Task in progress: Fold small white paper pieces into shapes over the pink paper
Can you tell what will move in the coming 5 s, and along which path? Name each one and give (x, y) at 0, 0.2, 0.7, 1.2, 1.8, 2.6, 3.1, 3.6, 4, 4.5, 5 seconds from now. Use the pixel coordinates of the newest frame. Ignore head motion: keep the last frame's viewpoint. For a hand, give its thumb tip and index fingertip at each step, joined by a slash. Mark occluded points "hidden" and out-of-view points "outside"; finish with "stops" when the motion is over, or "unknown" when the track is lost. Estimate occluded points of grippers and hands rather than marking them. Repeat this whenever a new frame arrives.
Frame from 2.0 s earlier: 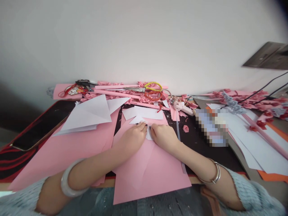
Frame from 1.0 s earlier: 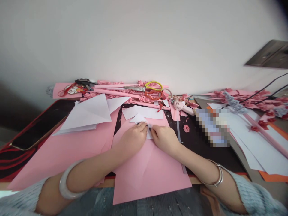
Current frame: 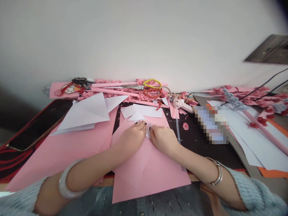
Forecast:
small white paper square: (146, 129) (146, 129) (146, 129) (145, 128) (142, 126) (146, 125) (152, 119) (154, 118) (150, 122) (152, 117) (150, 122)
small white paper square: (136, 117) (136, 117) (136, 117) (136, 117) hidden hidden (130, 114) (140, 120) (140, 121) (146, 123) (147, 124)
narrow white paper scrap: hidden hidden (149, 129) (157, 121) hidden hidden hidden hidden hidden hidden hidden
left hand: (142, 131)/(146, 126) (140, 132)/(145, 127) (139, 131)/(146, 125) (142, 128)/(148, 124) (139, 128)/(146, 118) (141, 128)/(143, 130) (132, 118)/(133, 110) (132, 120)/(137, 120) (136, 122)/(141, 123) (142, 125)/(145, 121) (143, 124)/(147, 119)
right hand: (153, 130)/(155, 134) (154, 130)/(155, 134) (154, 133)/(155, 137) (162, 122)/(161, 128) (170, 100)/(169, 96) (153, 127)/(151, 129) (161, 118)/(160, 118) (160, 117)/(160, 118) (157, 120)/(157, 123) (157, 120)/(159, 121) (154, 123)/(157, 124)

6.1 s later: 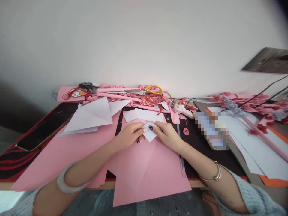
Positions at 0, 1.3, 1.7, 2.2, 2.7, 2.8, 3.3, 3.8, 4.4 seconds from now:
small white paper square: (150, 131) (151, 136) (149, 131) (150, 133) (157, 118) (157, 118) (160, 116) (163, 112) (152, 122)
small white paper square: (130, 115) (130, 115) (130, 115) (130, 115) (132, 115) (132, 114) (134, 108) (138, 107) (145, 123)
left hand: (147, 129)/(148, 133) (149, 134)/(150, 140) (147, 130)/(148, 135) (149, 134)/(146, 139) (134, 118)/(135, 109) (134, 119)/(136, 111) (130, 112)/(135, 110) (135, 117)/(138, 110) (146, 124)/(146, 112)
right hand: (152, 127)/(158, 134) (156, 130)/(163, 135) (158, 123)/(163, 131) (155, 127)/(161, 135) (164, 115)/(168, 123) (164, 116)/(168, 123) (166, 114)/(169, 122) (169, 112)/(171, 120) (160, 120)/(165, 127)

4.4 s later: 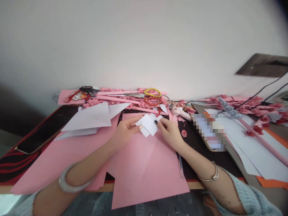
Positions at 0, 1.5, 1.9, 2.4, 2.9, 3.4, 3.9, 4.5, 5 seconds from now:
small white paper square: (151, 124) (148, 129) (148, 131) (147, 130) (146, 130) (139, 122) (129, 117) (132, 120) (132, 120)
long white paper strip: (157, 121) (157, 121) (157, 121) (157, 121) (157, 121) (152, 123) (147, 121) (142, 114) (140, 125)
left hand: (144, 126)/(144, 114) (146, 128)/(144, 135) (146, 130)/(144, 136) (143, 129)/(142, 136) (143, 131)/(149, 132) (136, 122)/(132, 131) (125, 117)/(125, 123) (131, 114)/(130, 109) (142, 129)/(140, 110)
right hand: (158, 122)/(163, 129) (154, 125)/(148, 125) (152, 127)/(147, 126) (154, 128)/(150, 128) (153, 131)/(149, 132) (161, 121)/(156, 119) (150, 126)/(147, 123) (160, 125)/(152, 120) (159, 124)/(157, 109)

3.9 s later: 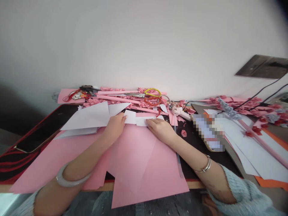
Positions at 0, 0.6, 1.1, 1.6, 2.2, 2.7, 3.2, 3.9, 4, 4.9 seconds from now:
long white paper strip: (148, 121) (143, 114) (142, 124) (147, 134) (146, 130) (147, 127) (149, 127) (148, 146) (148, 148) (148, 149)
left hand: (126, 117)/(125, 122) (132, 114)/(131, 108) (142, 129)/(140, 110) (144, 127)/(146, 119) (141, 125)/(136, 134) (142, 128)/(142, 130) (145, 129)/(139, 139) (145, 127)/(144, 130) (143, 126)/(141, 134) (144, 127)/(142, 135)
right hand: (151, 126)/(147, 123) (160, 125)/(153, 120) (159, 123)/(158, 109) (155, 123)/(158, 133) (154, 126)/(157, 135) (154, 130)/(149, 127) (156, 126)/(153, 128) (154, 128)/(149, 124) (153, 130)/(148, 126) (153, 125)/(154, 133)

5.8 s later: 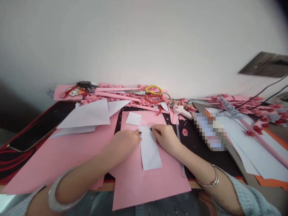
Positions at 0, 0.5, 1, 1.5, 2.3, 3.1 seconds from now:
left hand: (140, 138)/(140, 139) (140, 136)/(141, 134) (138, 135)/(140, 130) (137, 136)/(142, 131) (136, 136)/(139, 133) (133, 137)/(138, 132)
right hand: (155, 130)/(151, 135) (149, 137)/(143, 132) (148, 140)/(141, 135) stops

